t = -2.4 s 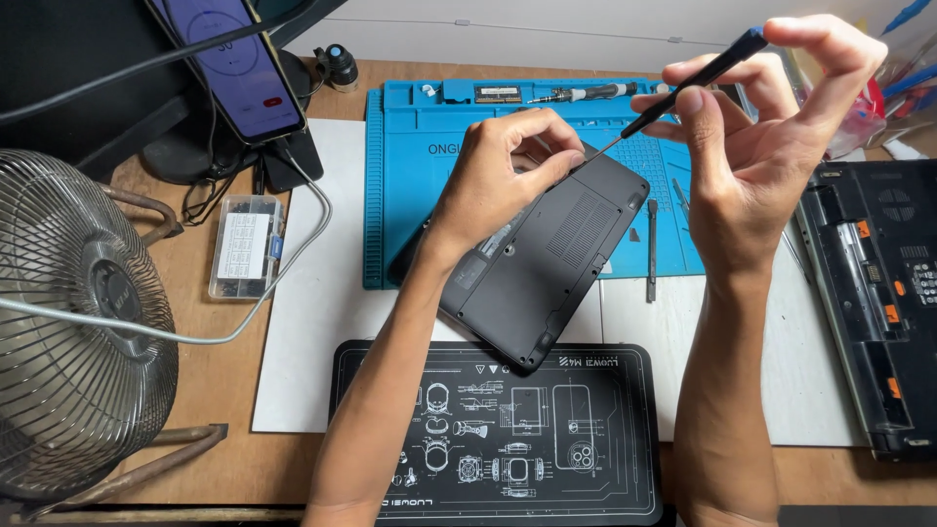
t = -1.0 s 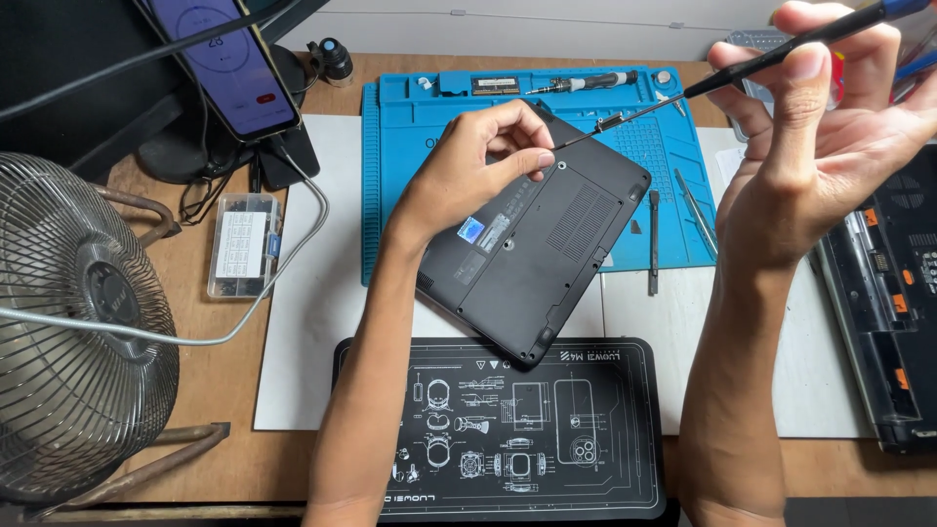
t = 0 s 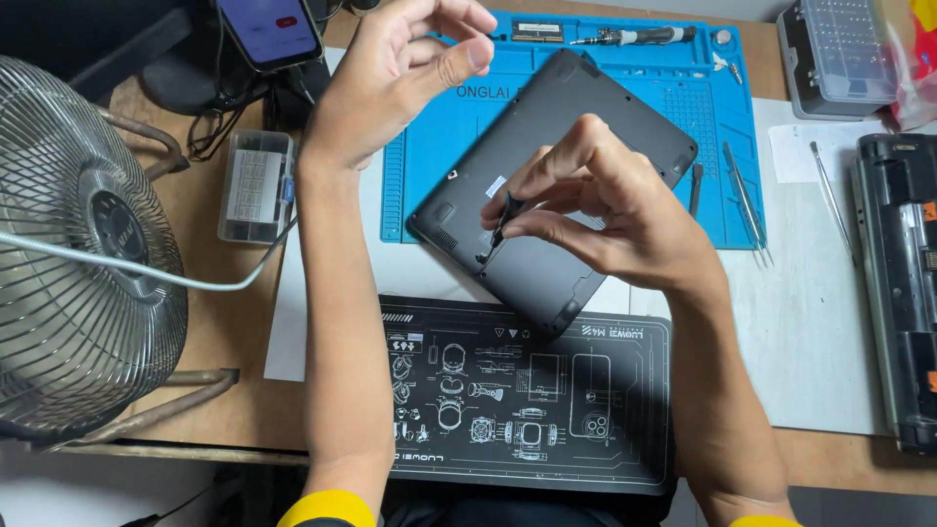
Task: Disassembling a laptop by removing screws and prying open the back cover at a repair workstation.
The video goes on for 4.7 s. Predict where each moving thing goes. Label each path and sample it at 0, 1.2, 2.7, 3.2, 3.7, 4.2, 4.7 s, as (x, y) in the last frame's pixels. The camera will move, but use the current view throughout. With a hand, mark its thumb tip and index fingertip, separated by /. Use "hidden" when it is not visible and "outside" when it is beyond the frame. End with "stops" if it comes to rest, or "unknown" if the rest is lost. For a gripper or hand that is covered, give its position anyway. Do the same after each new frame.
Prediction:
black precision screwdriver with blue cap: (504, 221) (545, 248) (510, 279) (515, 276) (518, 267) (489, 239) (527, 250)
left hand: (488, 51)/(491, 34) (513, 73)/(517, 60) (512, 71)/(513, 58) (519, 69)/(518, 44) (525, 70)/(526, 53) stops
right hand: (515, 230)/(544, 195) (517, 287)/(520, 275) (501, 305)/(502, 284) (506, 301)/(507, 280) (508, 296)/(509, 271) (467, 271)/(492, 236) (504, 275)/(551, 245)

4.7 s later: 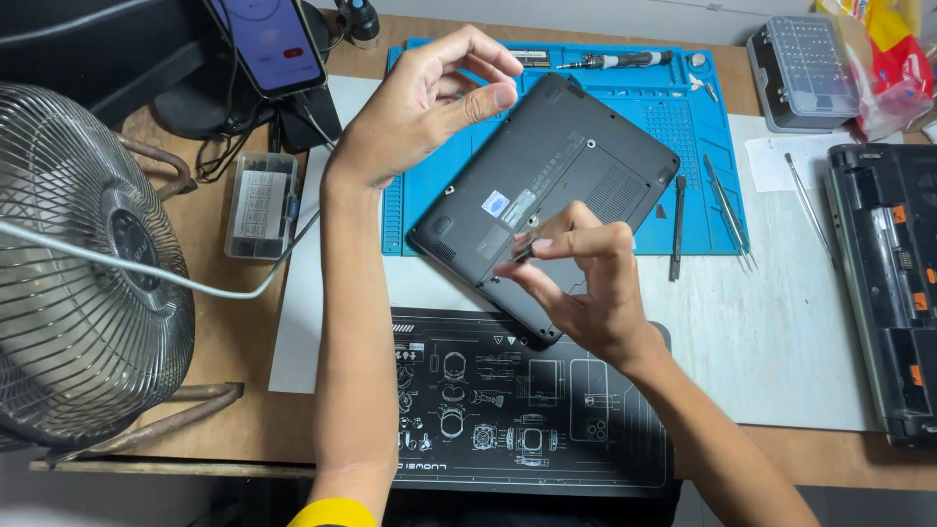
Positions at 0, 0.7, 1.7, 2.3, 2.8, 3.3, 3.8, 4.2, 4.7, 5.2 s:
black precision screwdriver with blue cap: (521, 253) (538, 240) (573, 203) (565, 209) (563, 212) (566, 209) (570, 205) (595, 202) stops
left hand: (512, 94)/(515, 79) (486, 191)/(496, 195) (498, 214)/(499, 206) (490, 206)/(494, 208) (488, 204)/(494, 212) (490, 203)/(497, 207) (478, 199)/(486, 199) (475, 200)/(479, 198) (487, 205)/(486, 207) (486, 205)/(488, 206)
right hand: (501, 277)/(543, 246) (543, 242)/(570, 196) (602, 206)/(619, 189) (586, 218)/(605, 210) (584, 219)/(600, 213) (593, 215)/(608, 207) (598, 212)/(615, 204) (647, 205)/(666, 194) stops

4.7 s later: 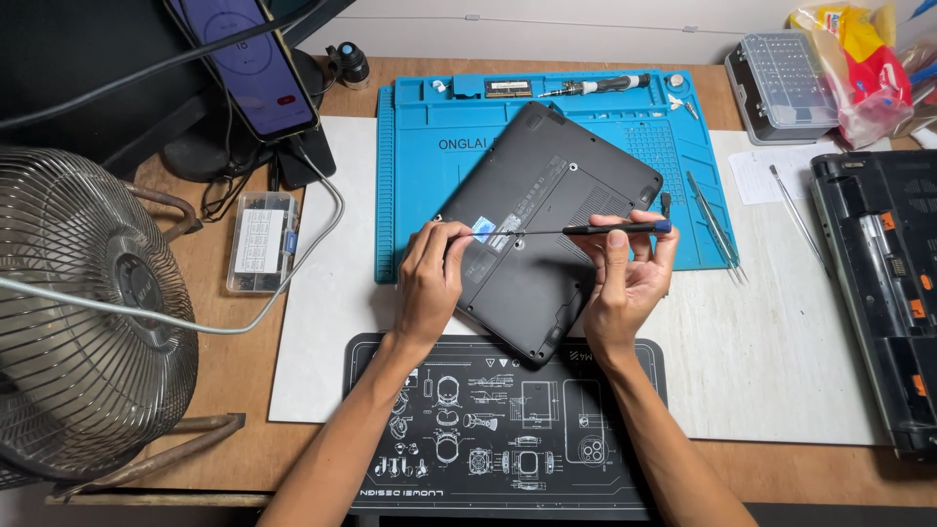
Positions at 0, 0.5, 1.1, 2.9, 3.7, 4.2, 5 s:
black precision screwdriver with blue cap: (572, 230) (571, 230) (632, 241) (634, 270) (625, 267) (617, 280) (580, 279)
left hand: (468, 237)/(468, 238) (467, 236)/(469, 237) (509, 268)/(494, 234) outside (529, 297)/(522, 297) (532, 299)/(522, 277) (518, 290)/(521, 277)
right hand: (621, 230)/(641, 217) (620, 230)/(639, 217) (666, 237)/(724, 229) (661, 253)/(718, 249) (648, 262)/(697, 252) (638, 277)/(673, 255) (605, 280)/(625, 270)

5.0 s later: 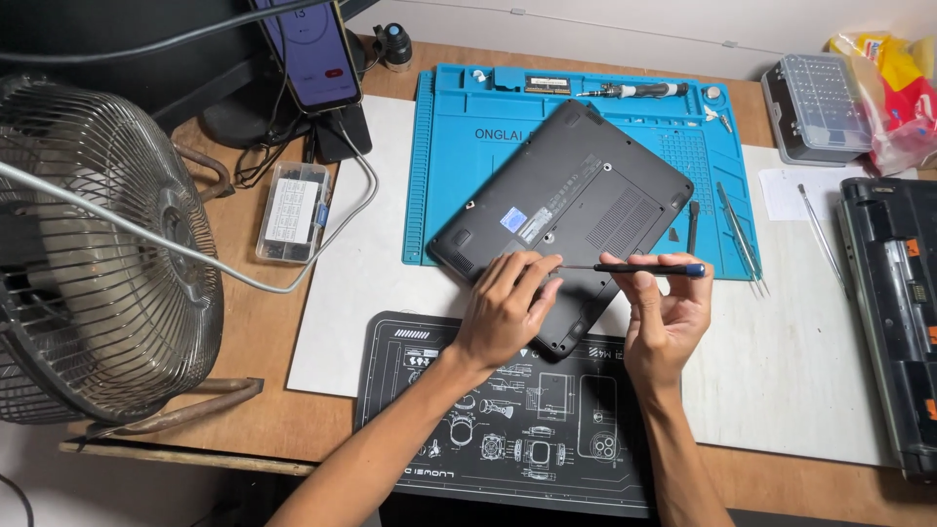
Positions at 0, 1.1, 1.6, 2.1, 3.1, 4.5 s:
black precision screwdriver with blue cap: (621, 268) (618, 260) (621, 256) (621, 256) (667, 351) (618, 333)
left hand: (556, 275)/(562, 262) (516, 243)/(519, 248) (516, 240)/(515, 249) (519, 242)/(519, 255) (504, 246)/(524, 246) (532, 263)/(548, 268)
right hand: (646, 270)/(667, 262) (658, 264)/(676, 259) (671, 263)/(686, 256) (667, 262)/(682, 253) (682, 350)/(751, 362) (619, 342)/(657, 335)

